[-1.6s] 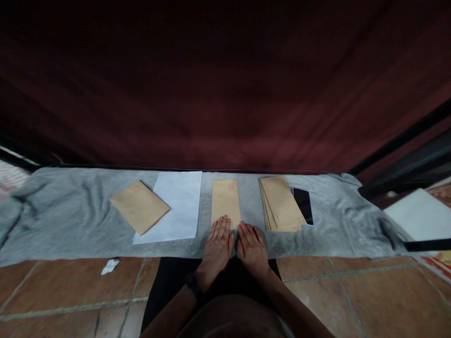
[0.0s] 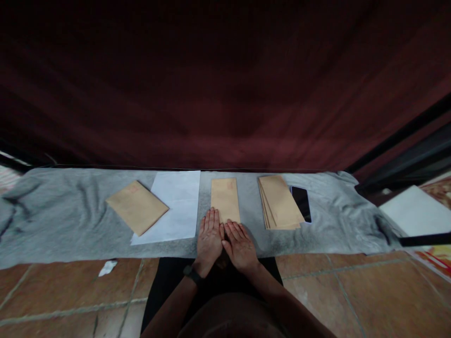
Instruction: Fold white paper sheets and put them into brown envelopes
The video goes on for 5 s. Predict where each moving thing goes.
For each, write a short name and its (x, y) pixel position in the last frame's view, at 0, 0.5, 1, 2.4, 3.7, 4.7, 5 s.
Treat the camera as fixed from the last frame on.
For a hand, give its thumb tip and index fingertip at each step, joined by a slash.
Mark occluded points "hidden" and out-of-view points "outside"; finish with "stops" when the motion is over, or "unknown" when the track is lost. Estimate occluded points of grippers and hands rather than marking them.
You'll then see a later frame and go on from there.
left hand: (220, 228)/(218, 211) (221, 227)/(218, 211) (233, 234)/(235, 216) (223, 243)/(219, 223) (233, 200)/(231, 188) (237, 201)/(238, 191) (236, 208)/(238, 198)
right hand: (224, 242)/(224, 226) (237, 240)/(236, 225) (240, 239)/(238, 225) (229, 242)/(226, 228) stops

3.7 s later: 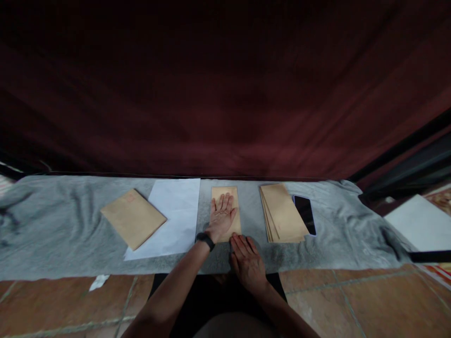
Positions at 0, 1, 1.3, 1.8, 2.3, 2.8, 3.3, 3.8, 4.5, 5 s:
left hand: (234, 210)/(232, 198) (238, 211)/(239, 200) (238, 219)/(239, 207) (236, 234)/(239, 219) (233, 253)/(233, 232) (226, 259)/(228, 239) (222, 257)/(225, 238) (222, 257)/(221, 237) (219, 260)/(221, 239) (222, 258)/(224, 238)
right hand: (234, 255)/(230, 239) (234, 254)/(230, 239) (234, 255)/(230, 240) (233, 254)/(230, 243) (233, 255)/(230, 240) (232, 254)/(229, 238) (230, 254)/(229, 238) (239, 253)/(238, 238) (224, 261)/(222, 243) (235, 256)/(234, 240)

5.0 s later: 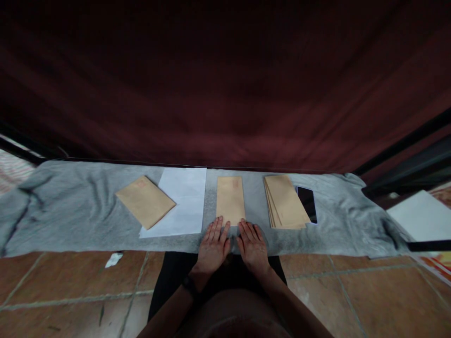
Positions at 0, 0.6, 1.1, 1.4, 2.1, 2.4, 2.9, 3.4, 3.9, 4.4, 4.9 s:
left hand: (227, 240)/(230, 222) (234, 239)/(235, 222) (238, 237)/(239, 221) (235, 237)/(233, 220) (232, 238)/(228, 219) (230, 238)/(228, 219) (229, 238)/(232, 220) (231, 237)/(231, 219) (222, 224)/(221, 211) (234, 219)/(231, 203) (238, 222)/(238, 206)
right hand: (239, 238)/(238, 225) (243, 238)/(242, 225) (245, 238)/(242, 225) (245, 238)/(243, 224) (244, 239)/(242, 224) (233, 240)/(230, 225) (235, 239)/(233, 225) (243, 238)/(242, 224) (244, 236)/(242, 222) (243, 226)/(240, 215) (248, 224)/(248, 228)

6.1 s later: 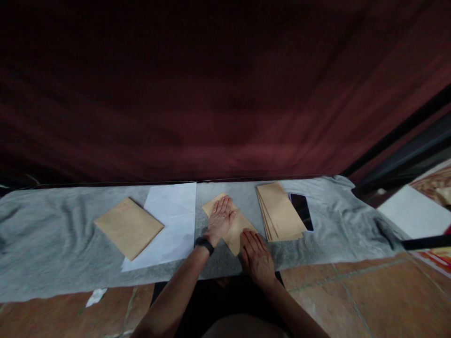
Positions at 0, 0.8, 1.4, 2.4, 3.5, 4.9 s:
left hand: (233, 213)/(231, 200) (242, 226)/(242, 212) (247, 241)/(252, 227) (238, 253)/(246, 239) (244, 267)/(245, 248) (245, 268)/(245, 248)
right hand: (244, 251)/(241, 235) (247, 251)/(242, 240) (250, 257)/(244, 255) (251, 238)/(249, 226) (231, 225)/(227, 212) (220, 218)/(215, 208)

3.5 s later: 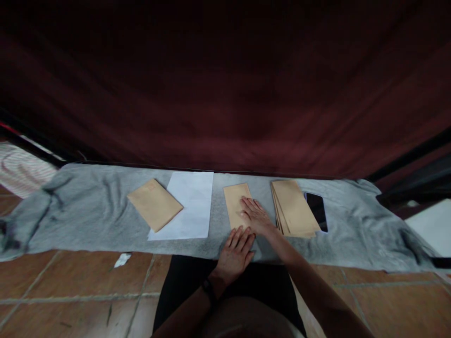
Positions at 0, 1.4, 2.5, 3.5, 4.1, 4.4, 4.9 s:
left hand: (254, 254)/(255, 237) (255, 255)/(256, 236) (255, 255)/(255, 239) (254, 255)/(254, 236) (249, 245)/(251, 230) (252, 231)/(253, 218) (253, 215)/(251, 202)
right hand: (243, 214)/(240, 202) (233, 206)/(229, 197) (245, 217)/(248, 203) (251, 244)/(253, 225) (255, 250)/(252, 234) stops

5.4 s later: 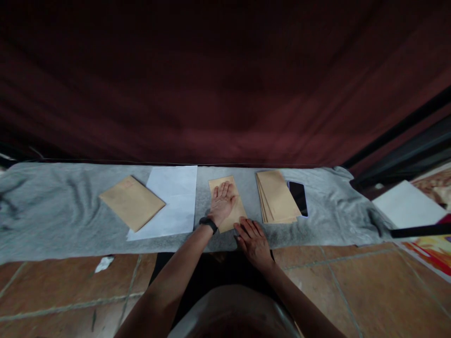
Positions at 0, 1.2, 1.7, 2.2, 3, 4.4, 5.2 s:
left hand: (234, 197)/(232, 186) (218, 220)/(215, 208) (224, 224)/(217, 213) (228, 225)/(221, 215) (221, 222)/(218, 208) (228, 233)/(232, 221) (220, 229)/(229, 219)
right hand: (239, 238)/(235, 225) (242, 222)/(242, 208) (238, 224)/(239, 210) (242, 219)/(242, 210) (240, 235)/(235, 221) (244, 235)/(240, 221) (244, 221)/(242, 219)

